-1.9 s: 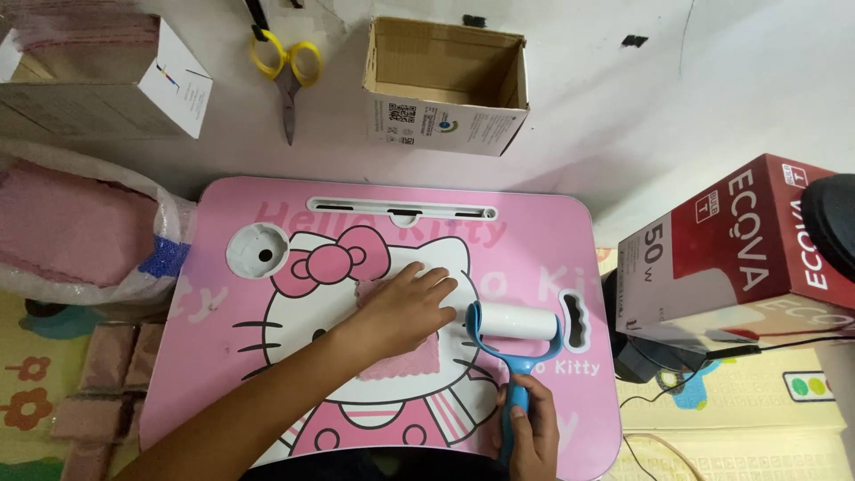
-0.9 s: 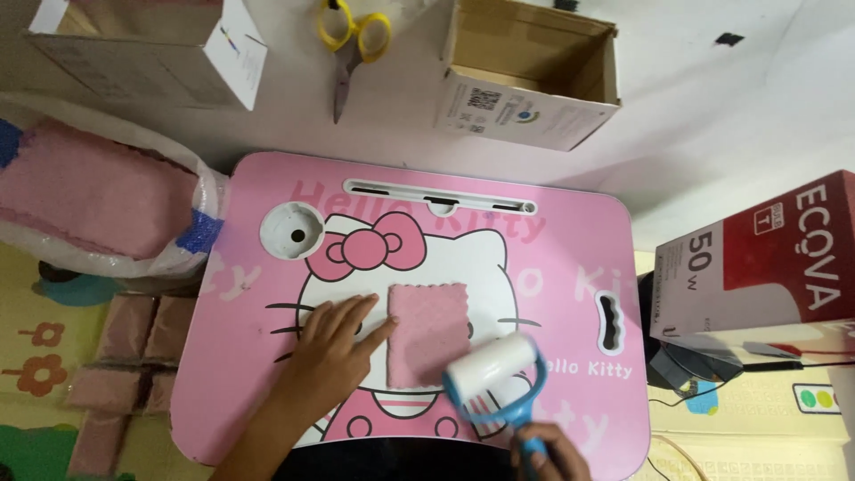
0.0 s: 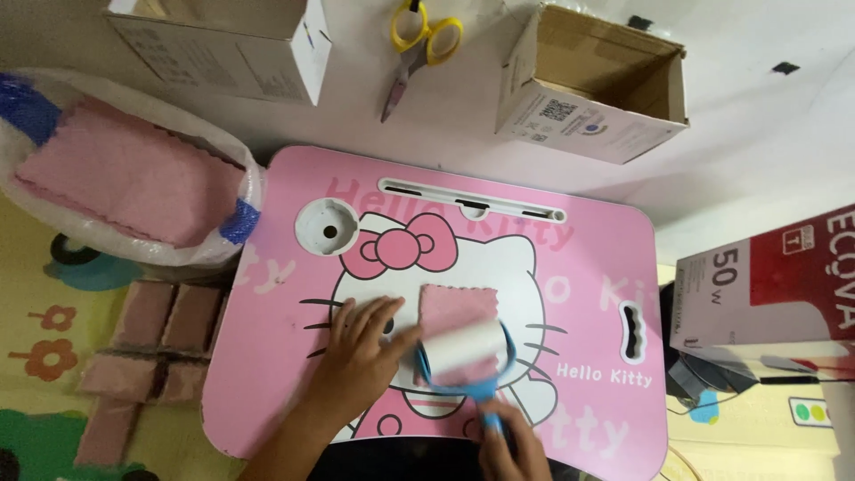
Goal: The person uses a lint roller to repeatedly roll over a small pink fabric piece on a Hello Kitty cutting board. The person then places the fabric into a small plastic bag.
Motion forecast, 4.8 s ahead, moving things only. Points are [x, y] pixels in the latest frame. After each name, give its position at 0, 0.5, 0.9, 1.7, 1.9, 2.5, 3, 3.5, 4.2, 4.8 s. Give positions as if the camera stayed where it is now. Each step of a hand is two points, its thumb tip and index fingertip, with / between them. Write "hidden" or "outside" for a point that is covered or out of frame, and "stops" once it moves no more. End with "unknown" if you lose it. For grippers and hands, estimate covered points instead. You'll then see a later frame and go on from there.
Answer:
blue lint roller with white roll: [465, 350] [484, 314] [489, 336] [437, 303] [481, 325] [437, 306] [491, 378] [439, 369] [420, 365] [466, 381]
left hand: [379, 343]/[419, 330] [391, 343]/[418, 340] [390, 342]/[417, 338] [370, 332]/[394, 323] [385, 336]/[415, 330] [374, 339]/[406, 309] [384, 343]/[421, 322] [378, 342]/[417, 318] [381, 345]/[411, 304] [386, 347]/[422, 321]
right hand: [489, 420]/[473, 412] [488, 384]/[478, 356] [517, 406]/[504, 391] [505, 327]/[485, 332] [548, 354]/[527, 360] [501, 331]/[481, 339] [572, 402]/[547, 409] [515, 384]/[492, 391] [495, 385]/[471, 392] [497, 453]/[483, 442]

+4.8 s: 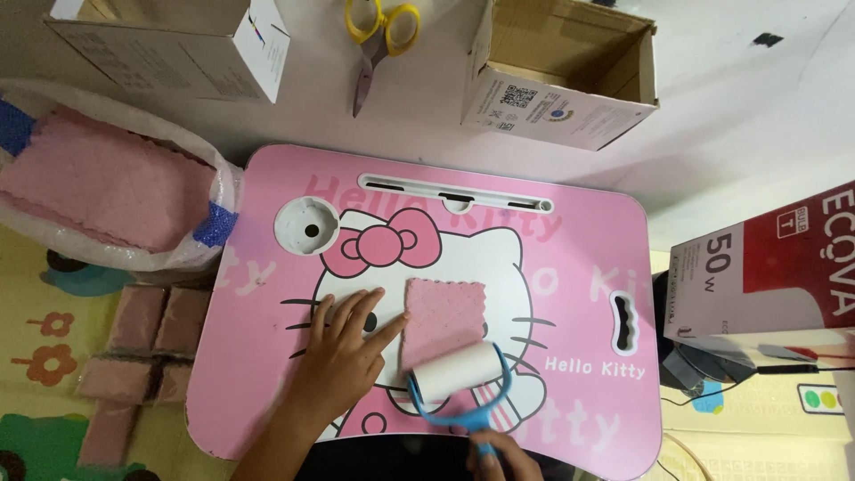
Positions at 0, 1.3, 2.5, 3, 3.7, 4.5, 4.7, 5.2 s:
blue lint roller with white roll: [458, 375] [469, 294] outside [545, 43] [613, 68] stops
left hand: [370, 344]/[405, 317] [368, 343]/[404, 321] [369, 339]/[403, 317] [364, 334]/[399, 310] [386, 335]/[403, 308] [419, 304]/[422, 297] stops
right hand: [486, 448]/[472, 437] [472, 359]/[461, 332] [732, 134]/[752, 60] [603, 47]/[591, 104] [423, 442]/[416, 434] [483, 312]/[485, 276] [491, 310]/[488, 285] [493, 316]/[491, 304]

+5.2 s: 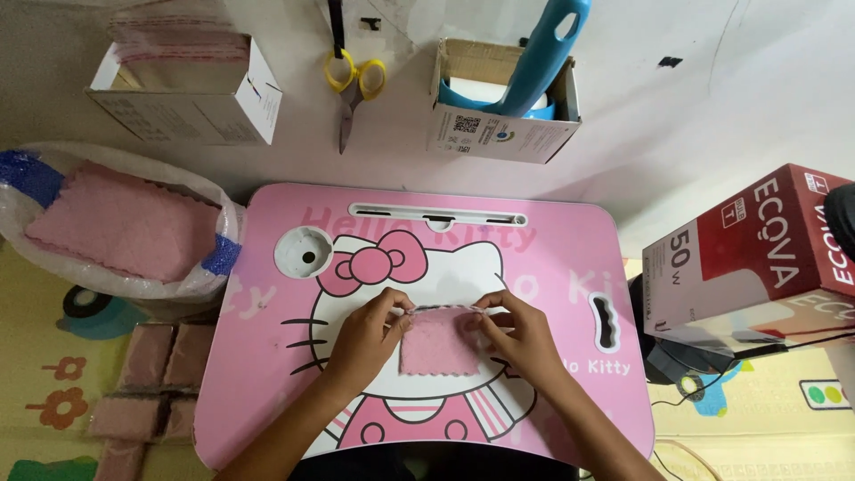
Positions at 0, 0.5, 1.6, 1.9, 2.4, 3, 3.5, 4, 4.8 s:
blue lint roller with white roll: [510, 99] [510, 99] [510, 99] [510, 99] [510, 99] [510, 99] outside [536, 292] [468, 371]
left hand: [408, 316]/[409, 306] [406, 352]/[414, 346] [401, 375]/[412, 367] [385, 346]/[402, 329] [389, 333]/[414, 315] [385, 332]/[407, 313] [384, 332]/[407, 312] [389, 335]/[412, 309] [379, 330]/[408, 315]
right hand: [476, 322]/[473, 311] [474, 355]/[468, 348] [477, 373]/[465, 350] [463, 410]/[442, 379] [443, 398]/[422, 368] [529, 78]/[497, 79] outside/[603, 14] [604, 370]/[595, 326] [514, 428]/[496, 404]

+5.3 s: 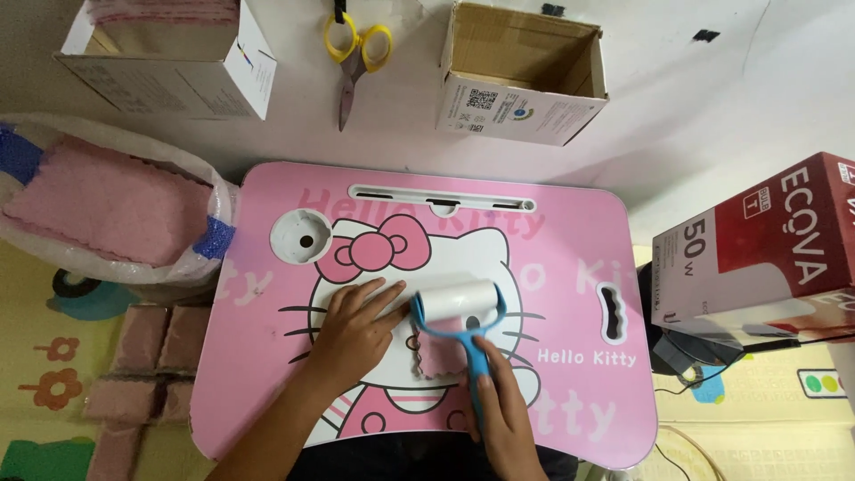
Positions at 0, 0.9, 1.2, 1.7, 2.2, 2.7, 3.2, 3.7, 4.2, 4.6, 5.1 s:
blue lint roller with white roll: [458, 306] [443, 325] [451, 329] [432, 321] [459, 332] [454, 338] [471, 343] [471, 341] [464, 314] [471, 339] [466, 321]
right hand: [483, 374]/[473, 339] [507, 354]/[481, 340] [520, 345]/[491, 336] [501, 339]/[471, 332] [524, 355]/[494, 344] [512, 379]/[487, 356] [492, 417]/[481, 383] [489, 412]/[479, 378] [485, 386]/[472, 354] [492, 412]/[477, 382] [484, 394]/[472, 365]

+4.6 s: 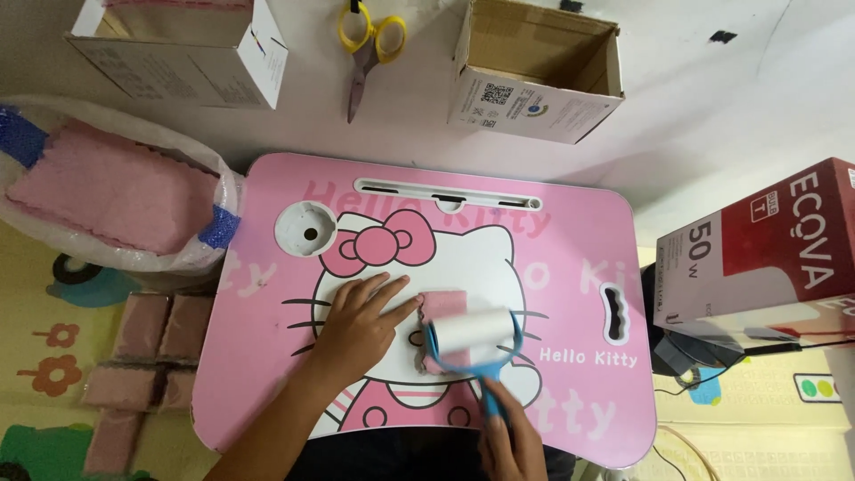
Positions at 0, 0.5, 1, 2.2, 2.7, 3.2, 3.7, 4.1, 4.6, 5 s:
blue lint roller with white roll: [473, 335] [470, 318] [479, 355] [466, 328] [434, 309] [474, 363] [465, 301] [478, 375] [463, 300] [484, 382]
right hand: [495, 409]/[480, 378] [488, 391]/[476, 362] [505, 432]/[491, 402] [530, 367]/[499, 357] [495, 356]/[467, 340] [500, 448]/[489, 412] [478, 376]/[473, 340] [501, 456]/[493, 424] [488, 375]/[477, 339] [523, 470]/[511, 433]

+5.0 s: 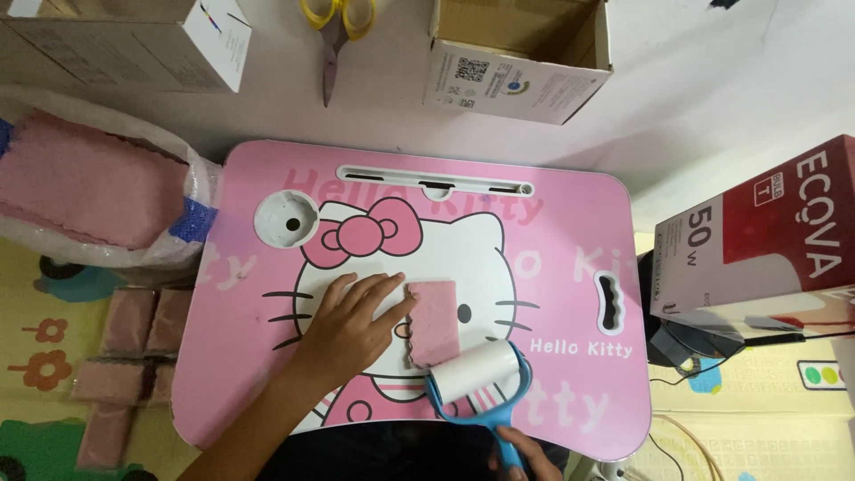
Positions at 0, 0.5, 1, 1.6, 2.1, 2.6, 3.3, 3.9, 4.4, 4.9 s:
blue lint roller with white roll: [476, 375] [559, 329] [549, 330] [569, 330] [538, 333] [464, 329] [477, 350] [423, 297] [415, 295] [453, 312]
small pink scalloped fabric piece: [433, 323] [443, 325] [441, 332] [484, 310] [438, 316] [423, 314] stops
left hand: [380, 313]/[412, 297] [414, 321]/[459, 311] [437, 316]/[446, 311] [461, 299]/[461, 300] [392, 315]/[410, 305] [381, 304]/[406, 287] [372, 302]/[399, 287] [361, 302]/[395, 277] [367, 298]/[394, 276] [365, 303]/[401, 287]
right hand: [514, 465]/[503, 427] [569, 415]/[565, 383] [561, 419]/[558, 385] [573, 419]/[573, 388] [563, 419]/[554, 386] [507, 400]/[491, 376] [531, 415]/[514, 392] [492, 322]/[466, 322] [487, 324]/[458, 320] [524, 344]/[496, 337]

